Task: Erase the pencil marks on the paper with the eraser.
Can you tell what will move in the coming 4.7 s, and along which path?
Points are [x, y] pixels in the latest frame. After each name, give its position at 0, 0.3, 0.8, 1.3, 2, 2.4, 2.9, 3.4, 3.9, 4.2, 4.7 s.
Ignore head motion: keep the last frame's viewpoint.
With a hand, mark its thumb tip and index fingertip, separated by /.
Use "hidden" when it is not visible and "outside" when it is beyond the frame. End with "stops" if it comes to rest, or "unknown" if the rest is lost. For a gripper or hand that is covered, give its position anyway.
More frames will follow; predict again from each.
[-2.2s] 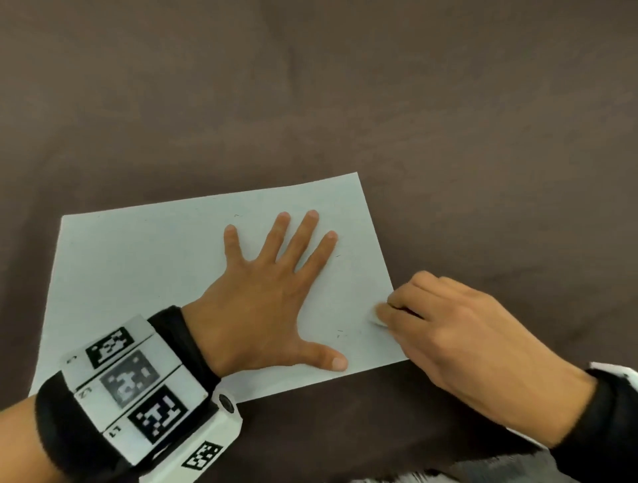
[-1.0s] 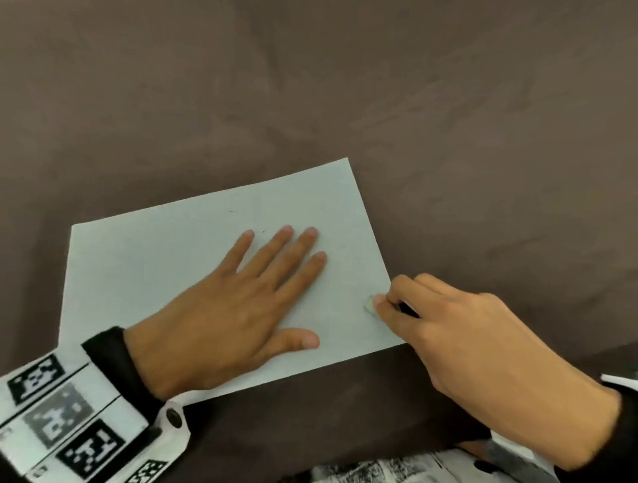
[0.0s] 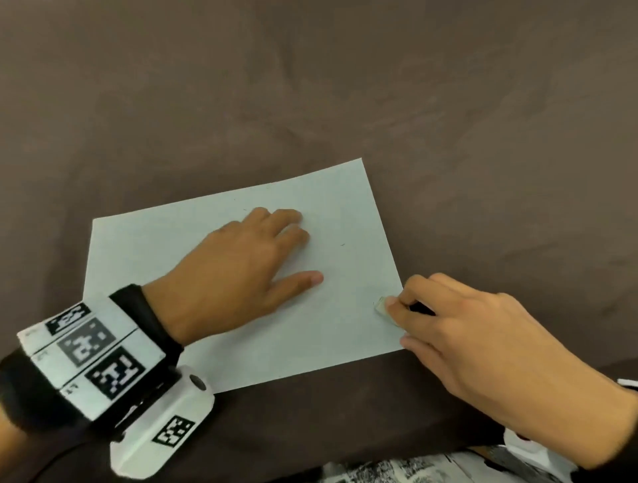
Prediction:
small white eraser: [383, 307] [388, 315] [340, 210] [345, 227] [343, 226] [346, 193] [351, 233] [347, 197] [357, 261] [351, 224] [350, 224]
left hand: [322, 274]/[307, 238] [347, 261]/[336, 190] [350, 269]/[341, 183] [349, 272]/[338, 178] [349, 273]/[336, 178] [349, 273]/[336, 177] [350, 274]/[337, 179] [351, 279]/[337, 175] stops
right hand: [416, 355]/[399, 315] [401, 355]/[381, 321] [340, 210]/[329, 212] [339, 233]/[347, 235] [344, 234]/[357, 232] [343, 202]/[355, 201] [351, 239]/[360, 237] [345, 208]/[354, 205] [354, 266]/[359, 263] [347, 229]/[356, 227] [345, 234]/[353, 218]

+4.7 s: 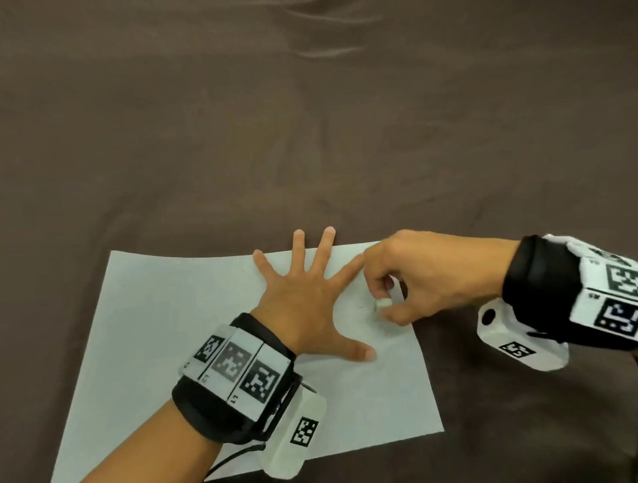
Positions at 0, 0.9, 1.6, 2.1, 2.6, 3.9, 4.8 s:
small white eraser: [383, 306] [390, 279] [380, 264] [364, 307] [359, 271] [354, 262] [392, 307]
left hand: [373, 356]/[365, 251] [397, 363]/[367, 253] [394, 366]/[349, 248] [396, 366]/[352, 248] [394, 359]/[343, 246] [345, 350]/[315, 251] [360, 357]/[364, 279]
right hand: [378, 315]/[386, 300] [389, 288]/[392, 287] [380, 272]/[382, 269] [367, 311]/[364, 307] [356, 279]/[363, 274] [353, 268]/[360, 265] [390, 312]/[395, 311]

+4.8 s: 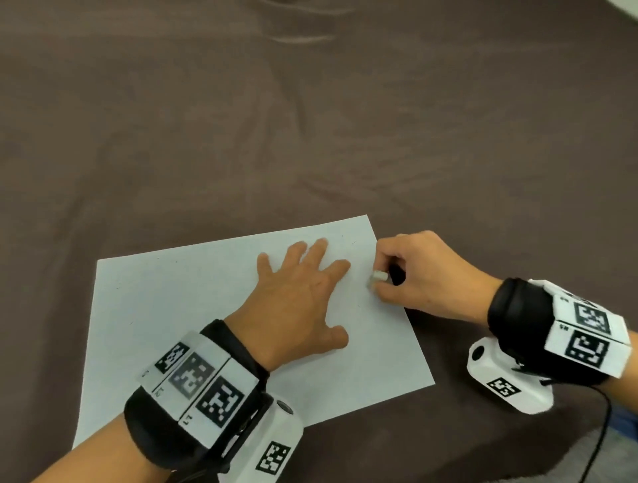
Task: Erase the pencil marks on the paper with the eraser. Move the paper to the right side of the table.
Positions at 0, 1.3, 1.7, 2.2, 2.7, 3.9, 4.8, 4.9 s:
white sheet of paper: [242, 319] [242, 319] [242, 319] [242, 319] [242, 319] [253, 337] [144, 293] [108, 283]
small white eraser: [378, 278] [382, 280] [357, 219] [343, 233] [334, 222] [344, 192] stops
left hand: [350, 328]/[349, 255] [364, 369]/[360, 262] [363, 374]/[360, 263] [364, 374]/[363, 261] [369, 354]/[359, 261] [95, 314]/[82, 299] outside outside
right hand: [376, 283]/[381, 282] [380, 288]/[387, 284] [358, 226]/[360, 226] [342, 240]/[346, 238] [334, 216]/[322, 212] [364, 250]/[367, 251] [397, 210]/[406, 213] [411, 206]/[420, 206]

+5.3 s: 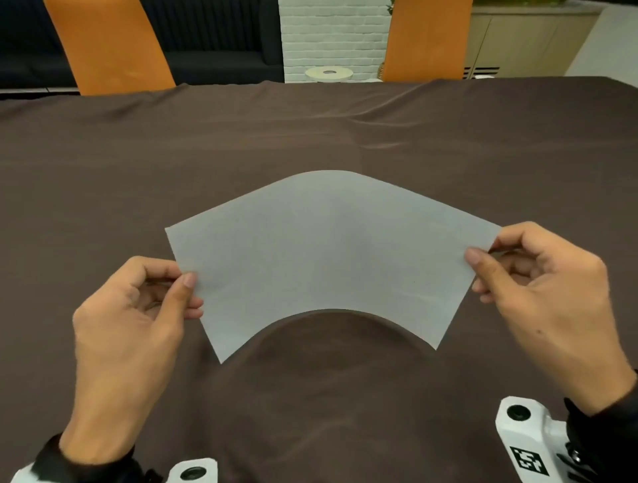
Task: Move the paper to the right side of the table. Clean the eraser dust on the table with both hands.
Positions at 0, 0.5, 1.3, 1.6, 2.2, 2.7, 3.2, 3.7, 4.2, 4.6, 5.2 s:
white sheet of paper: [329, 241] [331, 236] [436, 233] [525, 277] [536, 309] [540, 305] [523, 301] stops
left hand: [191, 277]/[193, 276] [189, 267]/[190, 266] [321, 192]/[306, 129] [397, 252]/[401, 228] [357, 290]/[358, 280] [303, 307]/[298, 296] [248, 359]/[238, 322] [253, 415]/[230, 343] [325, 382]/[294, 324] [313, 421]/[293, 338] [246, 449]/[231, 366]
right hand: [466, 254]/[478, 255] [458, 245]/[463, 241] [573, 251]/[579, 254] outside outside outside [391, 350]/[394, 293] [336, 466]/[326, 371] [384, 392]/[385, 321] [365, 387]/[363, 317] [360, 454]/[339, 361]

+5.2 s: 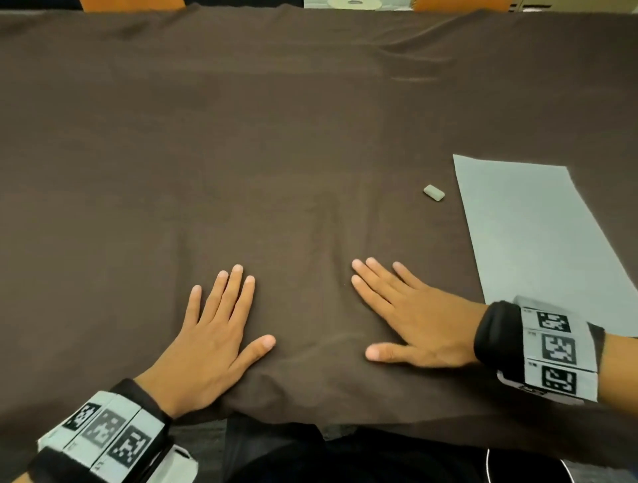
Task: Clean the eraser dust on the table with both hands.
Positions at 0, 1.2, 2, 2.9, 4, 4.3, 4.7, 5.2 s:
left hand: [266, 338]/[250, 278] [343, 350]/[317, 302] [272, 330]/[244, 281] [279, 259]/[244, 226] [358, 403]/[353, 319] [296, 322]/[276, 260] [308, 367]/[290, 294] [267, 334]/[246, 287]
right hand: [367, 355]/[352, 280] [359, 384]/[346, 303] [282, 298]/[276, 240] [381, 294]/[387, 244] [390, 301]/[392, 248] [320, 403]/[313, 319] [396, 340]/[413, 277] [369, 371]/[405, 306]

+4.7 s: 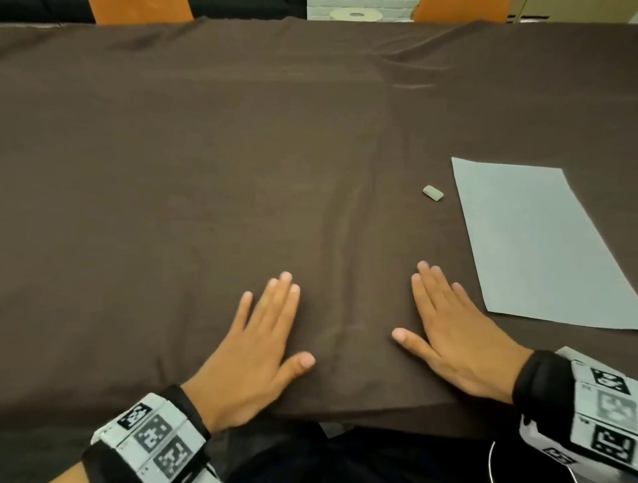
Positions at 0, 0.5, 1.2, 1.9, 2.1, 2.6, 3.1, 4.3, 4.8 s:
left hand: [313, 354]/[295, 287] [273, 324]/[252, 281] [344, 305]/[318, 253] [365, 322]/[342, 266] [384, 353]/[367, 284] [251, 299]/[243, 250] [271, 310]/[259, 261] [275, 317]/[256, 269] [276, 317]/[257, 269]
right hand: [397, 328]/[413, 271] [371, 357]/[405, 299] [346, 379]/[377, 309] [343, 389]/[378, 313] [357, 397]/[394, 306] [255, 437]/[260, 320] [279, 439]/[312, 311] [291, 436]/[320, 306] [342, 406]/[382, 309]

